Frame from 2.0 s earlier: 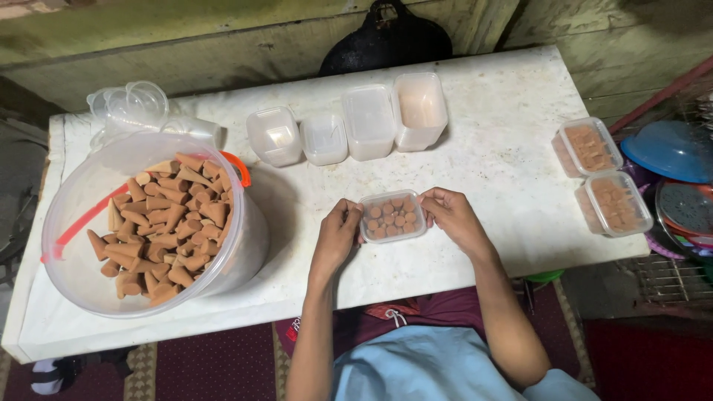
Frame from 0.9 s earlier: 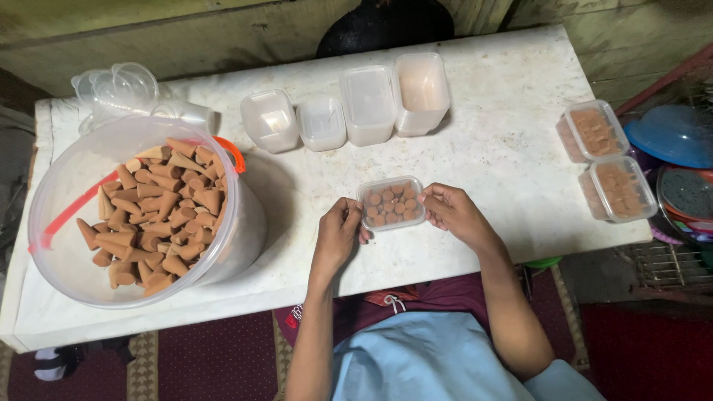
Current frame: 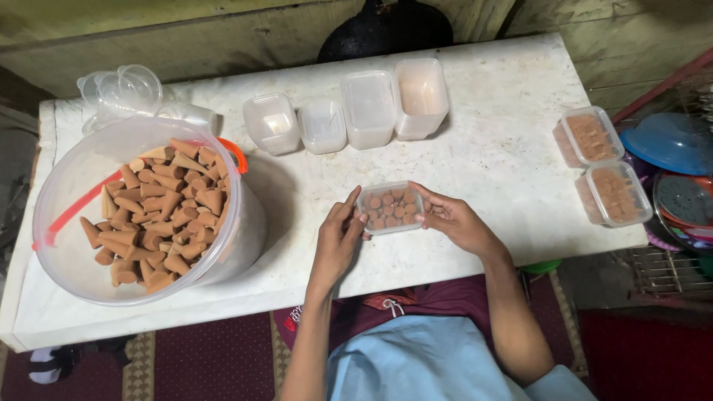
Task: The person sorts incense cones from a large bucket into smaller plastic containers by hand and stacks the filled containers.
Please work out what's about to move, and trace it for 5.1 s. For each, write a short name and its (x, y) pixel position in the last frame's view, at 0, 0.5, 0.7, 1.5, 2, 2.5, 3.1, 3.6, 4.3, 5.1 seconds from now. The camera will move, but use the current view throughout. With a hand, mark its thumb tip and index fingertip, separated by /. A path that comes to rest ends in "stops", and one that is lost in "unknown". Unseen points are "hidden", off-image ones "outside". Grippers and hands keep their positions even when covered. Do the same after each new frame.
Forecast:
clear lidded container filled with incense cones: (391, 208) (392, 208) (393, 208) (392, 209) (393, 208) (392, 207) (393, 208) (392, 207) (395, 210) (408, 204)
left hand: (361, 216)/(358, 189) (377, 226)/(359, 191) (377, 227)/(357, 191) (388, 232)/(360, 188) (372, 231)/(361, 191) (377, 234)/(359, 191) (396, 232)/(362, 186) (366, 219)/(361, 193) (376, 185)/(364, 201) (380, 208)/(373, 193)
right hand: (421, 218)/(414, 184) (417, 226)/(417, 178) (415, 228)/(416, 179) (408, 229)/(414, 178) (423, 224)/(416, 181) (394, 235)/(410, 182) (411, 228)/(411, 177) (421, 202)/(412, 178) (392, 188)/(407, 186) (418, 230)/(423, 196)

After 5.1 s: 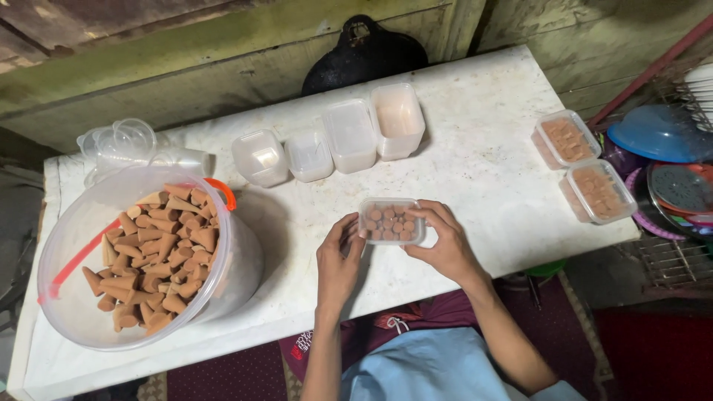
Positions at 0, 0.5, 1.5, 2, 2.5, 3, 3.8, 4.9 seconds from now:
clear lidded container filled with incense cones: (391, 223) (441, 193) (526, 152) stops
clear rectangular plastic container: (398, 111) (398, 111) (398, 111) (398, 111) (398, 111) (395, 113) (394, 113) (351, 236)
left hand: (364, 229)/(358, 215) (374, 239)/(370, 226) (380, 242)/(376, 229) (380, 242)/(376, 230) (371, 186)/(371, 170) (394, 151)/(374, 132) (354, 148)/(350, 134) (323, 259)/(316, 236)
right hand: (406, 246)/(407, 213) (443, 221)/(452, 200) (512, 180)/(526, 163) (512, 181)/(527, 161) (447, 145)/(451, 141) (419, 124)/(424, 121) (428, 131)/(420, 124) (381, 244)/(379, 213)

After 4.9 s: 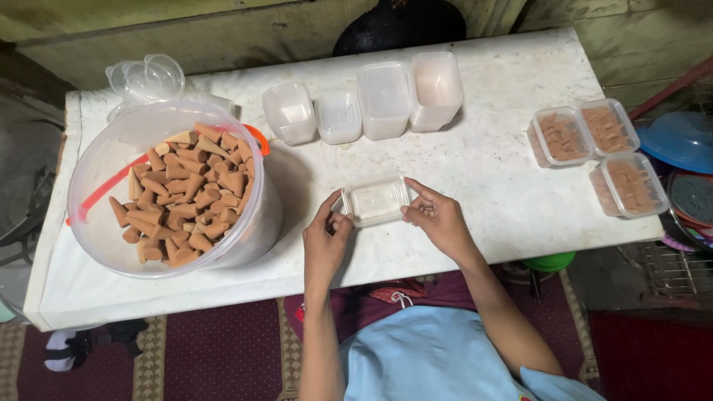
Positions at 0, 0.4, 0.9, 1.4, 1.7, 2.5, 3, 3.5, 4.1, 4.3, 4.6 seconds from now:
pale tan incense cone: hidden hidden hidden hidden hidden hidden (224, 157) (279, 156) (375, 188) (374, 200) (370, 204)
brown incense cone: hidden hidden hidden hidden hidden hidden hidden (226, 176) (349, 206) (355, 205) (358, 207)
left hand: (348, 219)/(342, 196) (349, 222)/(344, 204) (321, 226)/(321, 216) (214, 227)/(213, 212) (161, 198)/(155, 190) (160, 193)/(164, 185) (177, 198)/(160, 198) (238, 180)/(230, 168) (349, 209)/(348, 203) (353, 208)/(351, 204) (355, 204)/(354, 202)
right hand: (406, 211)/(407, 180) (407, 223)/(407, 193) (421, 175)/(411, 168) (276, 180)/(270, 176) (223, 173)/(210, 157) (206, 139)/(208, 153) (218, 171)/(207, 154) (270, 174)/(264, 164) (379, 190)/(371, 183) (381, 200)/(375, 195) (374, 205)/(373, 205)

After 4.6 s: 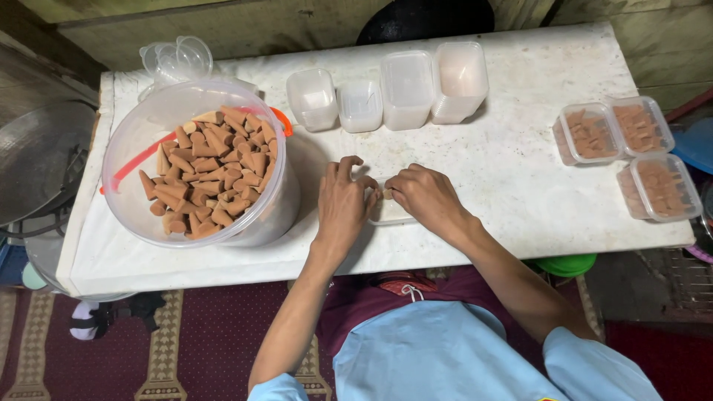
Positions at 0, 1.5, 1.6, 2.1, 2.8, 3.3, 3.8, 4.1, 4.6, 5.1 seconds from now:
left hand: (373, 192)/(372, 190) (380, 197)/(379, 194) (382, 196)/(380, 194) (381, 206)/(383, 197) (174, 172)/(167, 152) (187, 168)/(194, 154) (155, 172)/(168, 158) (196, 172)/(178, 177) (199, 179)/(187, 176) (214, 189)/(203, 171)
right hand: (393, 194)/(392, 194) (407, 184)/(400, 178) (407, 183)/(400, 177) (395, 179)/(390, 171) (243, 165)/(236, 153) (249, 153)/(259, 157) (223, 140)/(216, 139) (264, 148)/(242, 144) (258, 139)/(258, 150) (253, 150)/(253, 158)

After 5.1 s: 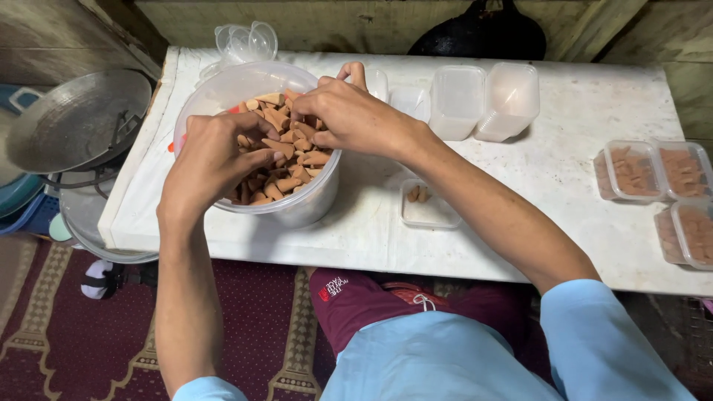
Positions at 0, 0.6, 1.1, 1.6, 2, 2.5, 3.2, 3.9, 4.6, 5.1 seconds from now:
brown incense cone: (278, 148) (308, 138) (419, 171) (437, 196) hidden hidden hidden (435, 196) stops
brown incense cone: (305, 130) (322, 124) (431, 159) (450, 192) (448, 197) stops
left hand: (280, 160)/(274, 142) (310, 138)/(309, 127) (433, 166)/(429, 161) (433, 188)/(439, 185) (433, 192)/(438, 189) (435, 196)/(435, 192) (435, 196)/(434, 194) (431, 195)/(431, 186) (433, 196)/(432, 193) (401, 189)/(405, 178)
right hand: (320, 130)/(321, 137) (327, 122)/(324, 114) (446, 155)/(447, 146) (468, 189)/(464, 181) (461, 193)/(458, 190) (455, 195)/(452, 196) (454, 196)/(451, 197) (458, 195)/(458, 193) (460, 187)/(457, 182) (435, 146)/(432, 142)

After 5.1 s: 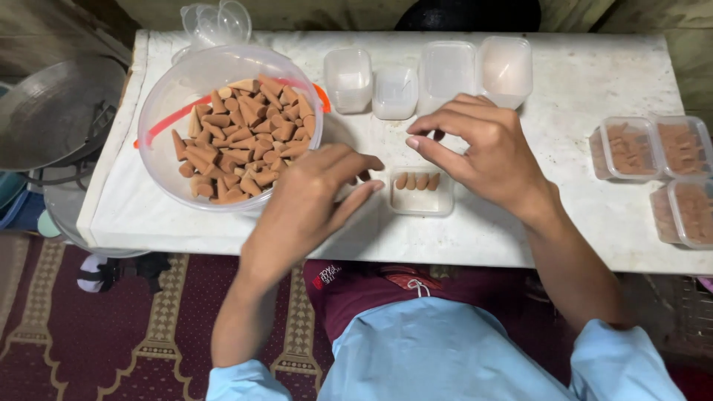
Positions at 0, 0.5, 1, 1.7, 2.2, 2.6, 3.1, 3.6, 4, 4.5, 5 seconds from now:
brown incense cone: hidden hidden hidden hidden hidden hidden hidden hidden (443, 174) (431, 182) (430, 182)
left hand: (375, 185)/(380, 172) (195, 157)/(213, 141) (195, 145)/(208, 147) (209, 142)/(226, 127) (232, 136)/(233, 129) (232, 129)/(234, 125) (236, 129)/(240, 122) (365, 196)/(378, 172) (399, 183)/(400, 177) (397, 173)/(396, 173) (394, 181)/(392, 175)
right hand: (411, 136)/(407, 132) (273, 143)/(268, 142) (275, 137)/(269, 133) (269, 133)/(261, 128) (271, 138)/(268, 131) (271, 117)/(265, 114) (323, 125)/(317, 119) (383, 160)/(377, 138) (447, 178)/(444, 171) (437, 182)/(436, 175) (437, 185)/(435, 181)

